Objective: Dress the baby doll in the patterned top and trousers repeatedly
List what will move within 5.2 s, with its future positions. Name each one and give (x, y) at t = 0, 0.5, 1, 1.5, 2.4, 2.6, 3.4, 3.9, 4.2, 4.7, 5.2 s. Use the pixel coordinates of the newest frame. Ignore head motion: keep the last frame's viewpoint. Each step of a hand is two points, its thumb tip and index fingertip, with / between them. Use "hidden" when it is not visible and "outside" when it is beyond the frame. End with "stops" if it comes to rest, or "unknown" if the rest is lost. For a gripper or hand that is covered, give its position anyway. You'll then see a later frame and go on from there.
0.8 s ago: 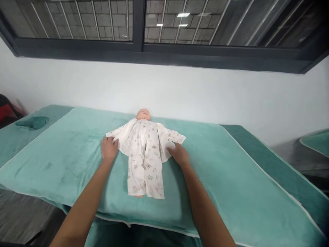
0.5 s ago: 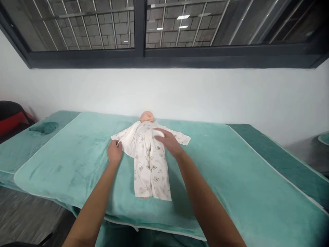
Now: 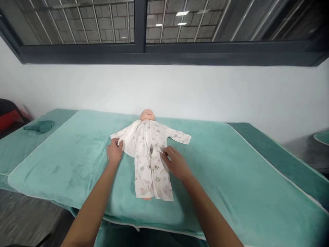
white patterned baby top: (147, 134) (146, 134) (145, 135) (144, 137) (147, 138) (146, 139) (151, 138) stops
left hand: (122, 141)/(119, 140) (123, 143)/(119, 139) (126, 136)/(126, 135) (152, 157)/(159, 151) (134, 160)/(138, 160) (135, 159)/(138, 160) (149, 119)/(150, 121) (150, 118)/(151, 119) stops
right hand: (162, 153)/(163, 156) (156, 129)/(155, 127) (149, 132)/(150, 124) (148, 130)/(148, 126) (153, 127)/(147, 124) (151, 127)/(146, 123) (154, 123)/(155, 126) (153, 117)/(155, 120) (154, 119)/(155, 121) (152, 121)/(151, 122) (151, 123)/(150, 123)

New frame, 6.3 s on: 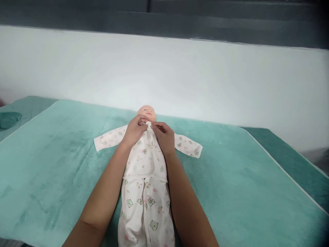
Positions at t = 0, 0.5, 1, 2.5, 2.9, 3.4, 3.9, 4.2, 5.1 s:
left hand: (147, 126)/(149, 120) (147, 126)/(149, 120) (148, 123)/(150, 123) (142, 126)/(148, 124) (144, 135)/(146, 136) (146, 136)/(148, 134) stops
right hand: (154, 125)/(152, 124) (153, 126)/(150, 123) (157, 128)/(150, 127) (152, 131)/(153, 132) (151, 138)/(151, 139) (152, 136)/(149, 136) (151, 138)/(149, 134) stops

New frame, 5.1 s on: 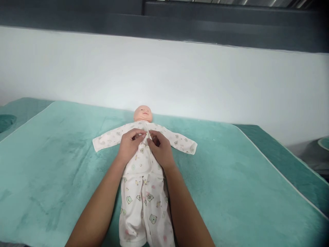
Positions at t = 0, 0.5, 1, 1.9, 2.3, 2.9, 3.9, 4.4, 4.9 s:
left hand: (144, 135)/(146, 134) (145, 136)/(147, 130) (144, 135)/(145, 135) (141, 134)/(148, 133) (138, 136)/(146, 137) (139, 137)/(146, 136) (138, 136)/(145, 136) (144, 140)/(147, 141) (148, 149)/(146, 151)
right hand: (149, 139)/(147, 134) (149, 141)/(145, 132) (150, 137)/(150, 137) (150, 138)/(146, 138) (151, 136)/(149, 136) (152, 136)/(148, 136) (149, 134)/(149, 137) (148, 139)/(152, 144) (151, 147)/(153, 149)

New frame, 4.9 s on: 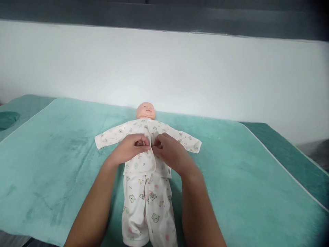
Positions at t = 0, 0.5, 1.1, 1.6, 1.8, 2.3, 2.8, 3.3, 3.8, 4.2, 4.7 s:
left hand: (151, 147)/(148, 150) (148, 144)/(148, 145) (151, 145)/(151, 146) (152, 146)/(150, 147) (151, 146)/(149, 147) (150, 145)/(146, 145) (153, 145)/(147, 145) (150, 148)/(145, 143) (149, 151)/(144, 147) (147, 150)/(152, 149) (128, 165)/(130, 162)
right hand: (154, 145)/(156, 148) (154, 147)/(157, 151) (156, 143)/(157, 145) (159, 152)/(154, 146) (154, 149)/(153, 147) (152, 143)/(153, 149) (149, 151)/(153, 145) (149, 153)/(151, 143) (149, 154)/(149, 143) (160, 131)/(158, 128) (155, 165)/(153, 147)

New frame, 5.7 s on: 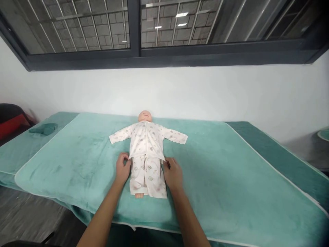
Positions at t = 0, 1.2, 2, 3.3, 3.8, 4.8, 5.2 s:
left hand: (130, 160)/(129, 161) (108, 137)/(108, 132) (109, 138)/(110, 135) stops
right hand: (166, 163)/(162, 164) (181, 142)/(181, 136) (160, 204)/(159, 205) (153, 200)/(151, 192) (158, 198)/(155, 195) (150, 139)/(151, 130) (162, 139)/(162, 134)

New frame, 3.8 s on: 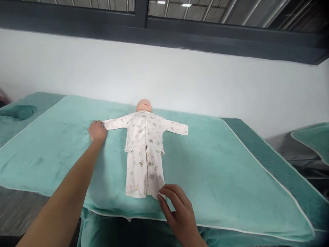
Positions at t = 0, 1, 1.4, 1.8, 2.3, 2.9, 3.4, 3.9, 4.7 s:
left hand: (103, 127)/(104, 124) (102, 126)/(104, 124) (102, 126)/(103, 124) (102, 127)/(103, 124) (113, 128)/(114, 127) (136, 135)/(134, 127) (129, 138)/(130, 136) (129, 141)/(130, 138) (127, 140)/(129, 139)
right hand: (160, 196)/(156, 193) (152, 131)/(153, 121) (162, 131)/(162, 126) (191, 135)/(191, 134) (161, 134)/(161, 140) (158, 137)/(156, 134) (161, 141)/(159, 138) (161, 146)/(159, 145) (162, 146)/(160, 145)

